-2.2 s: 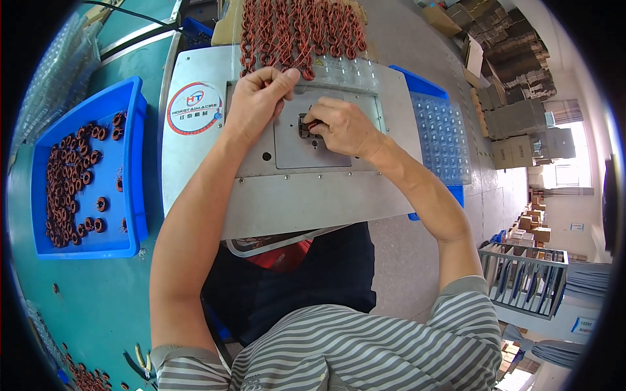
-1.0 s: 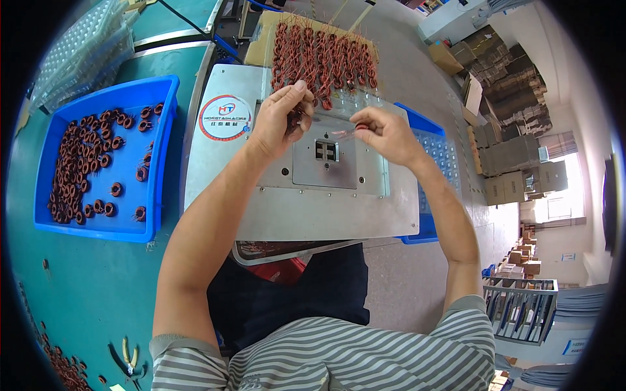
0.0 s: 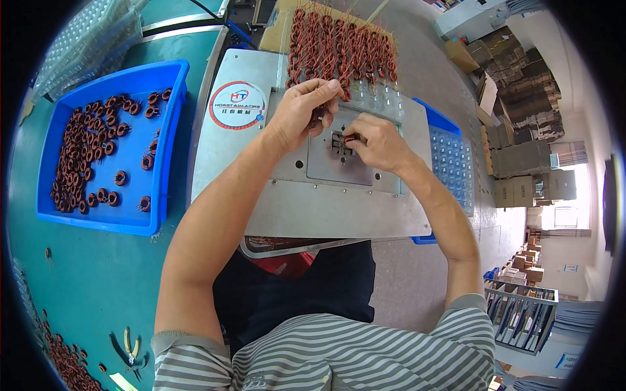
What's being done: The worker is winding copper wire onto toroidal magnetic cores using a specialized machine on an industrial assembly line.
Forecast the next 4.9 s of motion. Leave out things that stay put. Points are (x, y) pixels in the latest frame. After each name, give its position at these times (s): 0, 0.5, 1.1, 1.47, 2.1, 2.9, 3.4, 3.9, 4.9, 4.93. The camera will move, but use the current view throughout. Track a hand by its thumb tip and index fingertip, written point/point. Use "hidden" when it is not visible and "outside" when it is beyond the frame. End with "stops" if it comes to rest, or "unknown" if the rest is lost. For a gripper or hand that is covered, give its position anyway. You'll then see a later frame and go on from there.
copper-wound toroidal coil: (351, 140) (343, 140) (350, 147) (350, 139) (354, 107) (351, 95) hidden hidden hidden hidden
copper-wound toroidal coil: hidden hidden (378, 82) (381, 82) (393, 156) (400, 141) (365, 153) (383, 143) (370, 141) (368, 139)
handful of copper coils: (318, 115) (319, 117) (322, 104) (327, 114) (334, 132) (335, 122) (159, 113) hidden hidden hidden
left hand: (332, 81)/(339, 95) (336, 86)/(341, 99) (347, 106)/(338, 111) (356, 140)/(353, 132) (357, 112)/(351, 111) (352, 102)/(357, 96) (134, 100)/(155, 79) (360, 141)/(357, 128) (363, 130)/(360, 129) (363, 131)/(359, 129)
right hand: (351, 143)/(349, 135) (344, 144)/(342, 138) (385, 108)/(383, 99) (380, 89)/(379, 81) (393, 150)/(393, 138) (397, 142)/(392, 135) (368, 144)/(357, 139) (383, 144)/(376, 135) (360, 140)/(362, 137) (357, 139)/(360, 136)

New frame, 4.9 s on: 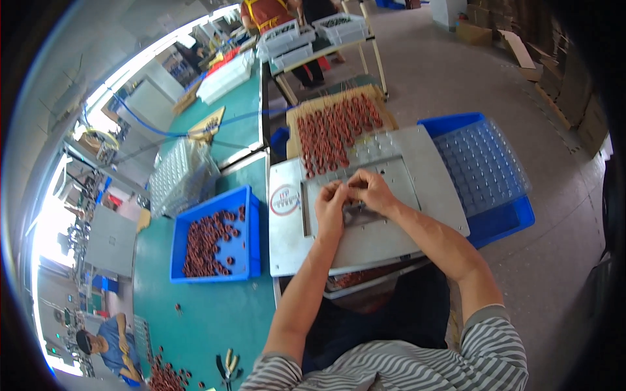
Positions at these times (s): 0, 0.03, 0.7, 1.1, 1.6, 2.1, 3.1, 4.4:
copper-wound toroidal coil: (348, 189) (347, 188) (361, 184) (352, 174) (346, 186) (349, 188) (351, 199) (362, 202)
left hand: (339, 185)/(341, 184) (340, 185)/(341, 185) (329, 183)/(327, 178) (306, 182)/(307, 179) (307, 182)/(309, 179) (309, 182)/(311, 178) (317, 183)/(317, 179) (359, 199)/(358, 196)
right hand: (346, 191)/(349, 187) (345, 191)/(348, 187) (355, 189)/(356, 184) (355, 178)/(354, 171) (351, 188)/(349, 183) (353, 190)/(351, 185) (357, 198)/(354, 196) (372, 178)/(372, 177)

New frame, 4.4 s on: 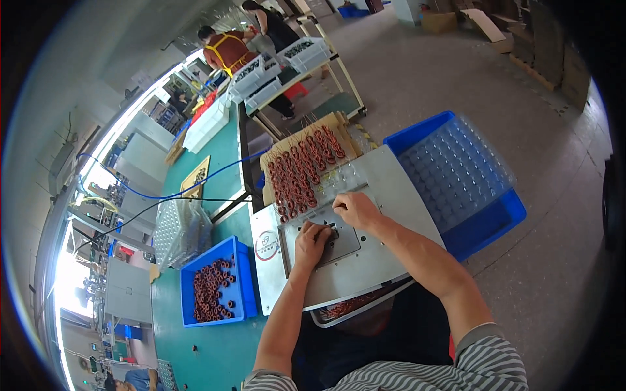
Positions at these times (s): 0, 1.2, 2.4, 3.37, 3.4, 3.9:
copper-wound toroidal coil: hidden (305, 192) (308, 226) (322, 209) (322, 210) (322, 218)
left hand: (327, 230)/(325, 228) (272, 214)/(280, 217) (292, 217)/(298, 218) (277, 215)/(287, 212) stops
right hand: (336, 208)/(336, 206) (305, 196)/(309, 186) (308, 226)/(309, 221) (321, 211)/(318, 205) (322, 212)/(319, 206) (323, 221)/(320, 217)

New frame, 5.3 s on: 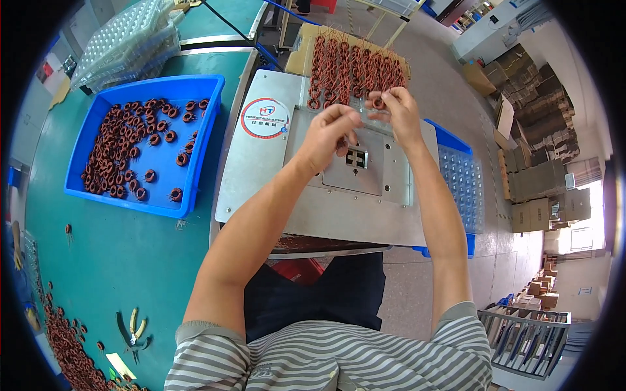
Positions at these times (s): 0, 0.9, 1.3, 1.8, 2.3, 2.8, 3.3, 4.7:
copper-wound toroidal coil: (345, 140) (339, 127) (343, 128) (340, 128) hidden hidden hidden hidden
copper-wound toroidal coil: (378, 103) (365, 149) (365, 143) (366, 142) (385, 143) (366, 144) (367, 147) (364, 157)
left hand: (360, 119)/(358, 127) (359, 126)/(357, 130) (366, 126)/(360, 129) (366, 130)/(359, 130) (344, 103)/(350, 115) (346, 107)/(351, 117) (349, 110)/(351, 119) (365, 161)/(360, 153)
right hand: (382, 93)/(379, 93) (360, 149)/(362, 141) (362, 140)/(363, 136) (360, 140)/(360, 138) (381, 145)/(382, 136) (365, 149)/(365, 142) (365, 152)/(367, 144) (371, 87)/(375, 87)

